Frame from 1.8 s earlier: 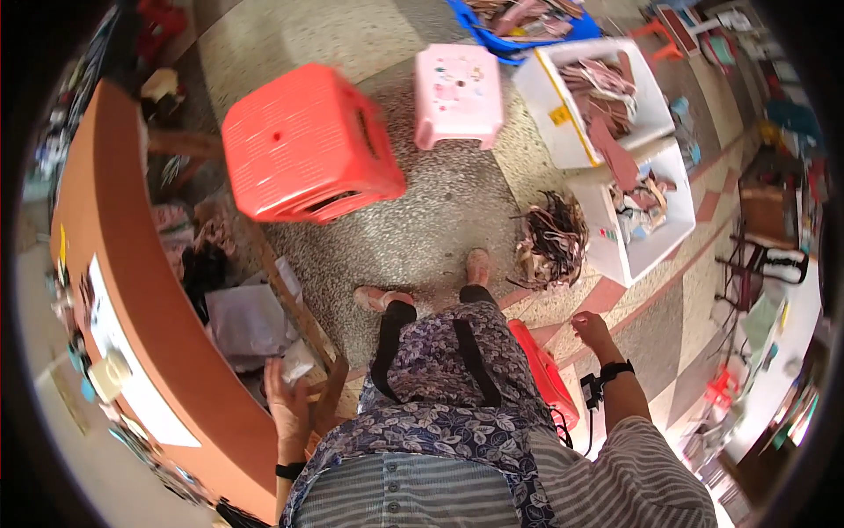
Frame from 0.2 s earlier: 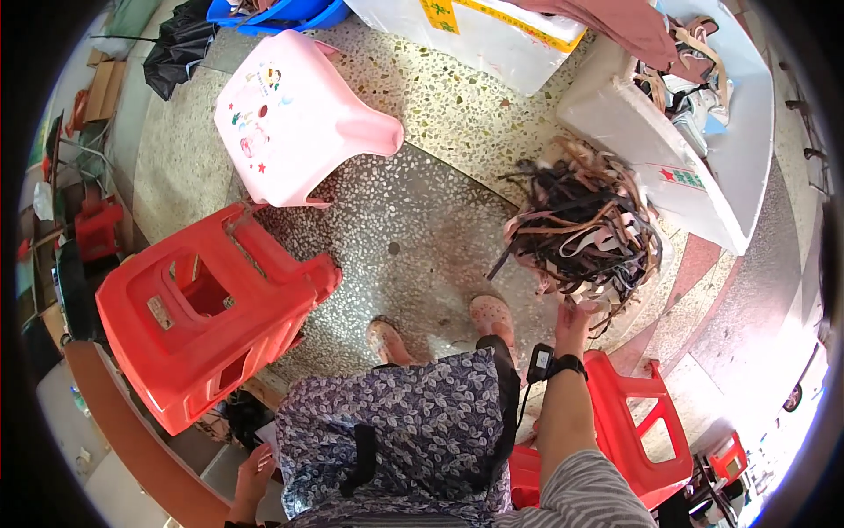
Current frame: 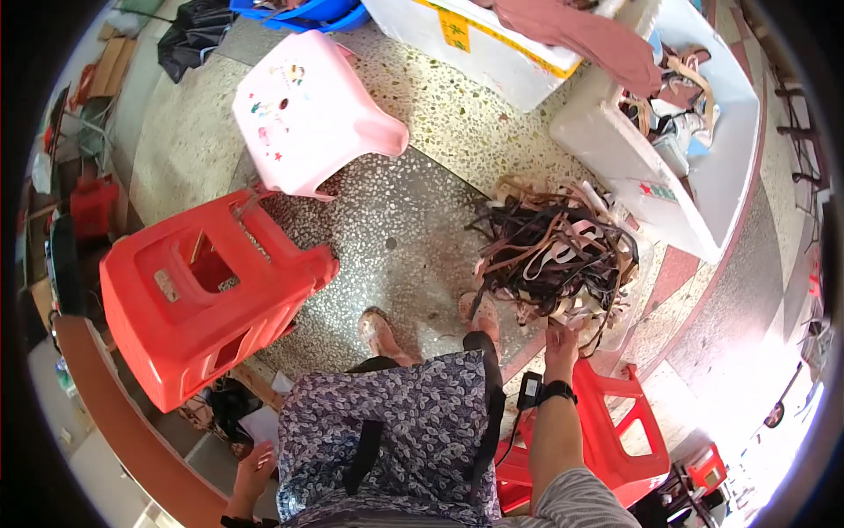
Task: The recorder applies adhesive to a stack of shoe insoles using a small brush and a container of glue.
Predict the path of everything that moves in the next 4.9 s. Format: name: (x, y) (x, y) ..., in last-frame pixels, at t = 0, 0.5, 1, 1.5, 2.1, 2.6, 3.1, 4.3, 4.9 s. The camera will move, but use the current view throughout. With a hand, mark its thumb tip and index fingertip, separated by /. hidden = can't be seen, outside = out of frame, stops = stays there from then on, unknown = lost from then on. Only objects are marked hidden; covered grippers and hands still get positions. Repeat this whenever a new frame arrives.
tangled bundle of straps: (557, 253) (535, 204) outside (49, 202) (88, 358) (86, 369) (94, 350) stops
tall red plastic stool: (204, 293) (204, 293) (204, 293) (204, 293) (204, 293) (204, 293) (204, 293) (231, 322) (230, 350)
small pink plastic stool: (310, 115) (310, 115) (310, 115) (310, 115) (310, 115) (310, 115) (310, 115) (310, 115) (229, 191)
left hand: (273, 460)/(268, 442) (291, 499)/(286, 483) outside/(274, 527) outside outside outside outside stops
right hand: (566, 328)/(572, 322) (604, 325)/(604, 317) outside unknown

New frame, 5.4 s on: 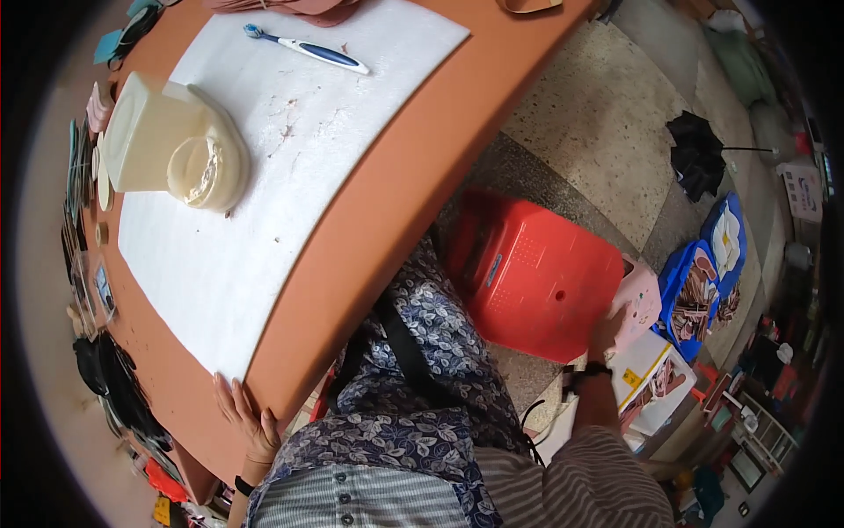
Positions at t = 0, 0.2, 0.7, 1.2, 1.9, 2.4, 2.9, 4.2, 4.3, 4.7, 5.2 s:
stack of pink insoles: (297, 8) (297, 8) (297, 8) (297, 8) (297, 8) (297, 8) (297, 8) (301, 19) (296, 30) (197, 281) (195, 321)
white rubber band: outside outside outside outside outside outside outside (304, 15) (301, 28) (219, 289) (206, 339)
left hand: (264, 412)/(231, 384) (265, 410)/(234, 381) (275, 409)/(245, 382) (278, 405)/(249, 381) (246, 370)/(211, 366) (236, 351)/(211, 350) (231, 353)/(209, 351) (203, 286)/(200, 253) (210, 276)/(204, 238) (154, 269)/(177, 216) (146, 301)/(157, 267)
right hand: (593, 304)/(609, 299) (600, 263)/(624, 244) (567, 272)/(592, 261) (549, 243)/(556, 238) (407, 57)/(392, 45) (386, 76)/(372, 62) (377, 52)/(366, 40) (409, 8)/outside (418, 27)/(370, 5) (339, 279)/(257, 222) (221, 273)/(203, 279)

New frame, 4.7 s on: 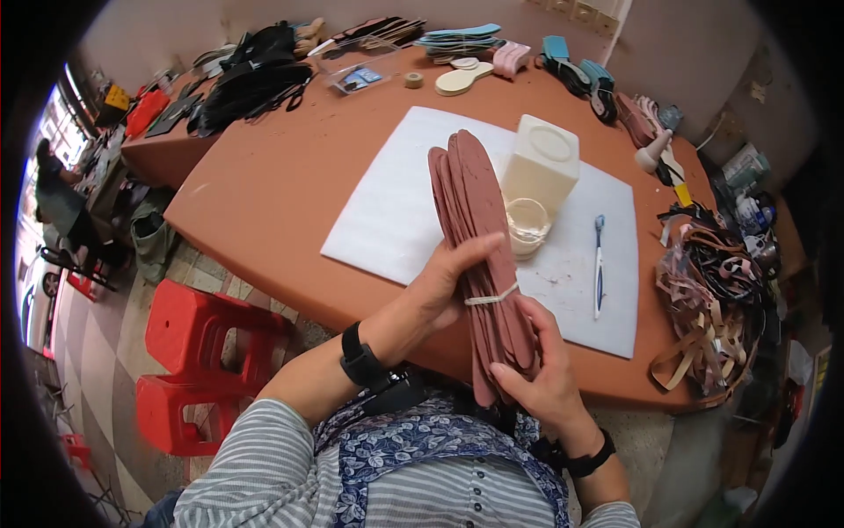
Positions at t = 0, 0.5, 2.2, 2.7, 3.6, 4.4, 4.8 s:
stack of pink insoles: (483, 271) (447, 261) (413, 251) (434, 256) (419, 238) (414, 228) (411, 224)
single pink insole: hidden hidden (424, 236) (445, 237) (438, 218) (419, 209) (417, 200)
white rubber band: (491, 297) (446, 281) (635, 226) (633, 197) stops
left hand: (491, 236)/(504, 232) (453, 214)/(467, 215) (401, 202)/(424, 203) (429, 215)/(443, 214) (418, 205)/(400, 182) (425, 254)/(396, 198) (408, 248)/(395, 197)
right hand: (500, 367)/(520, 307) (483, 284)/(482, 274) (636, 229)/(633, 234) (527, 302)/(534, 268) (438, 298)/(460, 251) (494, 314)/(498, 288) (612, 322)/(615, 313)

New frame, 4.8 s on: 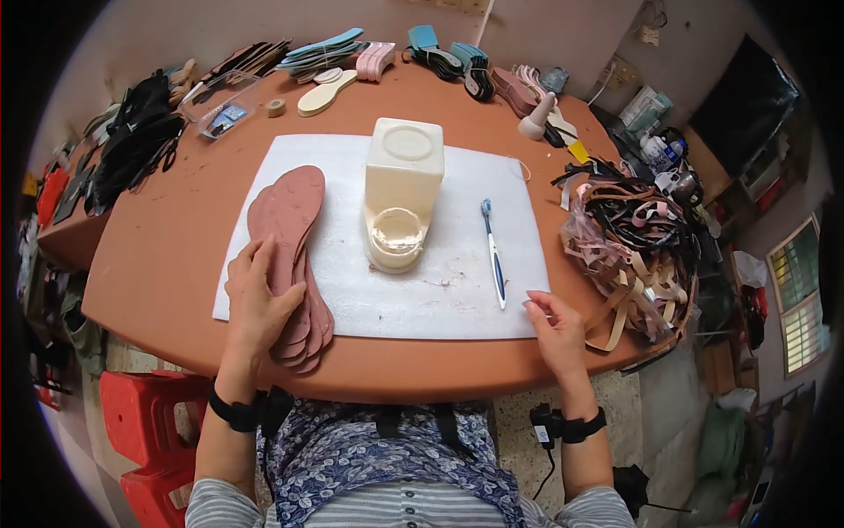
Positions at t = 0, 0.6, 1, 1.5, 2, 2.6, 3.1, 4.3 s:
stack of pink insoles: (290, 264) (260, 283) stops
single pink insole: (290, 238) (253, 212) (335, 219) (330, 202) (278, 219) (329, 207) (303, 210) (294, 244)
blue and white toothbrush: (493, 253) (489, 245) (507, 243) (518, 238) (521, 238) (522, 239) (526, 241) (527, 207)
left hand: (294, 288)/(269, 239) (272, 278)/(242, 231) (329, 270)/(337, 233) (347, 247)/(312, 216) (286, 238)/(282, 221) (323, 241)/(321, 223) (294, 245)/(297, 226) (496, 385)/(496, 364)
right hand: (527, 306)/(528, 296) (504, 275)/(514, 271) (523, 265)/(518, 261) (527, 259)/(521, 247) (535, 259)/(528, 248) (535, 263)/(530, 250) (535, 264)/(529, 250) (528, 227)/(523, 213)

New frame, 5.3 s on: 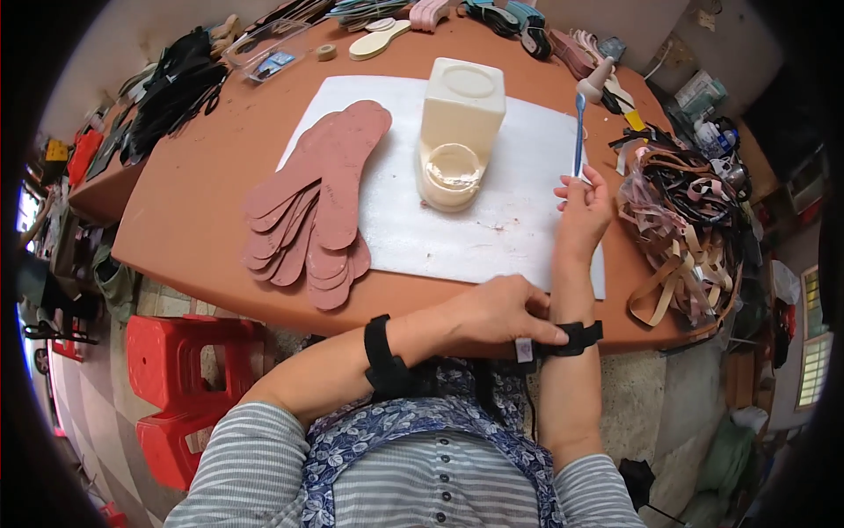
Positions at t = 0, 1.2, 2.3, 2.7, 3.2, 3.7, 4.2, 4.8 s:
single pink insole: (343, 176) (348, 166) (338, 142) (337, 148) (294, 141) (357, 172) (373, 184) (383, 186)
blue and white toothbrush: (579, 152) (573, 187) (527, 210) (535, 208) (517, 193) (505, 182) (501, 181) (515, 195)
left hand: (555, 336)/(543, 319) (352, 181)/(332, 156) (338, 175)/(327, 142) (344, 181)/(337, 150) (290, 160)/(293, 147) (345, 185)/(354, 171) (365, 198)/(366, 181) (381, 206)/(377, 179)
right hand: (575, 181)/(582, 170) (576, 214)/(573, 200) (552, 241)/(554, 238) (563, 240)/(564, 238) (551, 218)/(550, 201) (540, 207)/(532, 190) (540, 201)/(531, 186) (549, 227)/(544, 204)

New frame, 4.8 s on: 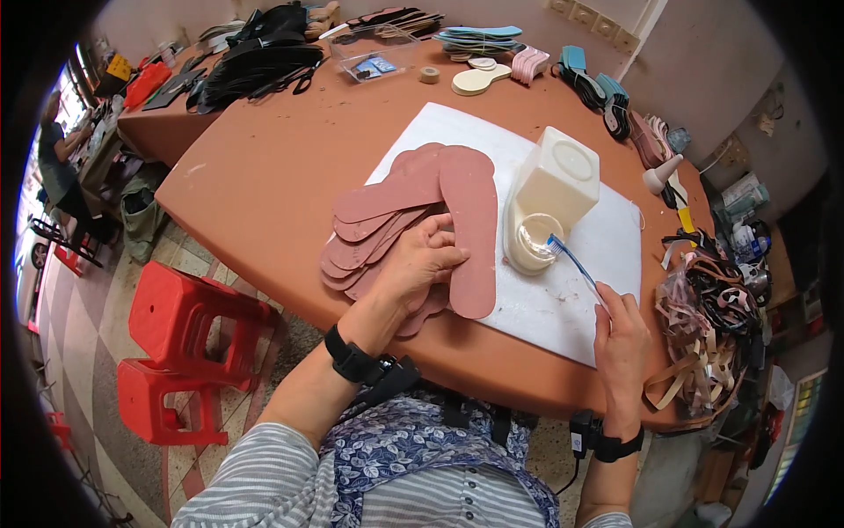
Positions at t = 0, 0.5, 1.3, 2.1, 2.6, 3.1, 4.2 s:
single pink insole: (472, 232) (489, 265) (483, 303) (490, 312) (486, 281) (478, 251) (433, 212)
blue and white toothbrush: (582, 272) (556, 307) (571, 272) (588, 262) (556, 277) (519, 308) (573, 273)
left hand: (467, 251)/(463, 222) (478, 274)/(483, 252) (461, 323)/(480, 296) (461, 334)/(483, 304) (469, 298)/(480, 269) (470, 261)/(472, 235) (431, 234)/(423, 195)
right hand: (603, 308)/(604, 286) (574, 345)/(573, 326) (584, 314)/(584, 295) (600, 302)/(598, 285) (572, 320)/(570, 302) (539, 348)/(537, 330) (587, 319)/(584, 300)

